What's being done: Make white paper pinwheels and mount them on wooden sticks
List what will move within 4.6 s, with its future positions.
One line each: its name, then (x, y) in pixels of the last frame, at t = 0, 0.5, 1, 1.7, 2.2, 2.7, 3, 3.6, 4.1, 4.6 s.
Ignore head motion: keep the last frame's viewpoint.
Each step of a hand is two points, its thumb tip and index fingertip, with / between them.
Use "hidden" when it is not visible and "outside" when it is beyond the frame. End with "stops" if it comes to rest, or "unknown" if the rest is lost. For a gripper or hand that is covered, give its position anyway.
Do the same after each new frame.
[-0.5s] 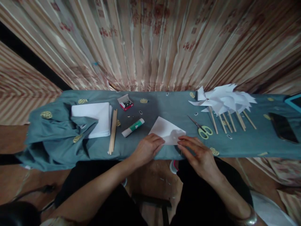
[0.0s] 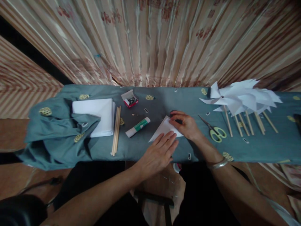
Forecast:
white square paper sheet: (166, 128) (166, 129) (166, 128) (166, 127) (170, 129) (170, 130) (167, 130) (172, 136) (175, 139) (181, 136)
left hand: (172, 156)/(177, 142) (172, 163)/(174, 143) (171, 163)/(174, 143) (172, 163)/(174, 143) (161, 165)/(166, 148) (150, 164)/(155, 149) (149, 163)/(156, 150) (153, 156)/(157, 142) (159, 145)/(165, 126) (165, 133)/(175, 115)
right hand: (170, 121)/(169, 122) (170, 120)/(170, 121) (170, 119)/(170, 121) (173, 134)/(175, 120) (193, 133)/(197, 121) (199, 131)/(196, 121) (176, 127)/(175, 119) (178, 128)/(177, 126) (181, 132)/(179, 130) (191, 136)/(179, 134)

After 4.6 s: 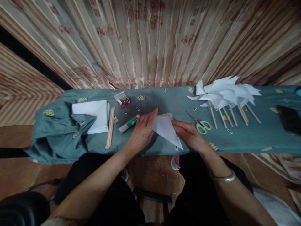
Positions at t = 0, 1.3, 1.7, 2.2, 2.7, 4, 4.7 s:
white square paper sheet: (165, 128) (158, 128) (164, 134) (160, 129) (155, 128) stops
left hand: (152, 127)/(158, 110) (149, 138)/(152, 136) (156, 147)/(160, 142) (155, 146)/(158, 133) (152, 146)/(156, 135) (153, 148)/(155, 133) (153, 148)/(155, 132)
right hand: (171, 127)/(163, 127) (173, 135)/(165, 133) (174, 147)/(165, 142) (169, 133)/(167, 136) (160, 124)/(158, 126) (155, 121)/(155, 122) (155, 120)/(155, 122)

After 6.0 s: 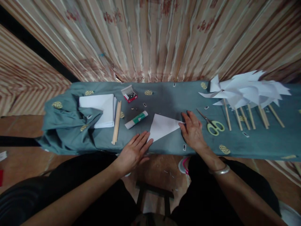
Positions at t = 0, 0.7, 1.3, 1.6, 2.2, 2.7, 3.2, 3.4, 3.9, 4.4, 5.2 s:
white square paper sheet: (162, 127) (161, 126) (176, 128) (176, 116) (168, 101) (152, 85) (157, 86) (159, 87) stops
green-handled scissors: (211, 124) (211, 124) (211, 124) (209, 123) (204, 120) (188, 122) (178, 126) stops
left hand: (148, 156)/(153, 140) (149, 145)/(147, 127) (170, 138)/(167, 124) (168, 123)/(165, 122) (158, 105)/(156, 105) (142, 91)/(140, 90) (146, 94)/(144, 91) (148, 94)/(145, 92) stops
right hand: (180, 123)/(182, 114) (175, 126)/(172, 122) (187, 119)/(185, 118) (200, 113)/(198, 105) (207, 125)/(206, 121) (189, 125)/(182, 122) (178, 131)/(168, 126) (179, 130)/(169, 126) (178, 131)/(168, 125) (176, 132)/(168, 127) (175, 133)/(168, 128)

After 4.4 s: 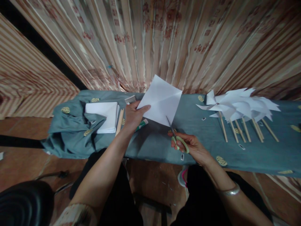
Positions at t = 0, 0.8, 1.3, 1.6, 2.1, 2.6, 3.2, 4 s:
white square paper sheet: (161, 100) (161, 101) (163, 103) (163, 103) (166, 105) (167, 106) stops
left hand: (151, 106)/(148, 104) (151, 106)/(148, 104) (154, 109)/(151, 107) (153, 108)/(151, 107) (155, 110)/(153, 108) (157, 112)/(155, 109) stops

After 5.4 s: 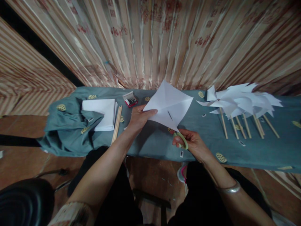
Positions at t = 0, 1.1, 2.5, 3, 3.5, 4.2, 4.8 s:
white square paper sheet: (168, 105) (170, 116) hidden (149, 94) (154, 97) stops
green-handled scissors: (176, 132) (218, 114) (173, 120) (166, 134) stops
right hand: (174, 138)/(171, 135) (204, 121)/(205, 115) (164, 122)/(166, 120) (160, 139)/(160, 139) (160, 139)/(161, 138) (160, 140)/(161, 138) (160, 142)/(161, 138)

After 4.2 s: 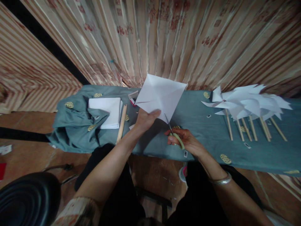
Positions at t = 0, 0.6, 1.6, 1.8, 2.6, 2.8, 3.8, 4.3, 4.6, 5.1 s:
white square paper sheet: (160, 97) (160, 96) (162, 98) (165, 101) (166, 102) (167, 103) stops
left hand: (161, 110)/(155, 100) (160, 111)/(154, 99) (162, 112)/(157, 104) (163, 114)/(158, 106) (164, 116)/(159, 110) (165, 116)/(160, 110) (166, 117)/(161, 109) stops

